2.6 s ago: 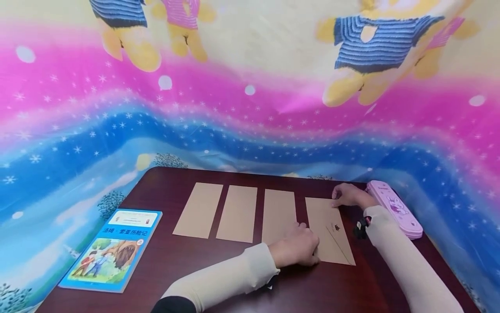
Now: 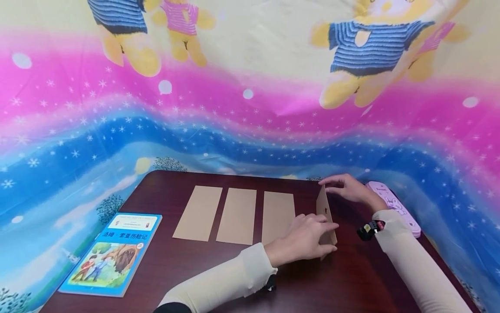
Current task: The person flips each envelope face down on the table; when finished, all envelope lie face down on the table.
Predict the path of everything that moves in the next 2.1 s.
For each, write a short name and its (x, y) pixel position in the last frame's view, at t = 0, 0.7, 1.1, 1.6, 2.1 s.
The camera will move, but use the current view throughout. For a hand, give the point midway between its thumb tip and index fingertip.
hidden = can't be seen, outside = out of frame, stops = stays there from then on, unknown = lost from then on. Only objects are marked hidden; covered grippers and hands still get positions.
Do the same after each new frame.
left hand: (341, 237) (340, 238) (335, 232) (325, 238) (318, 249)
right hand: (326, 187) (320, 201) (324, 197) (338, 185) (334, 193)

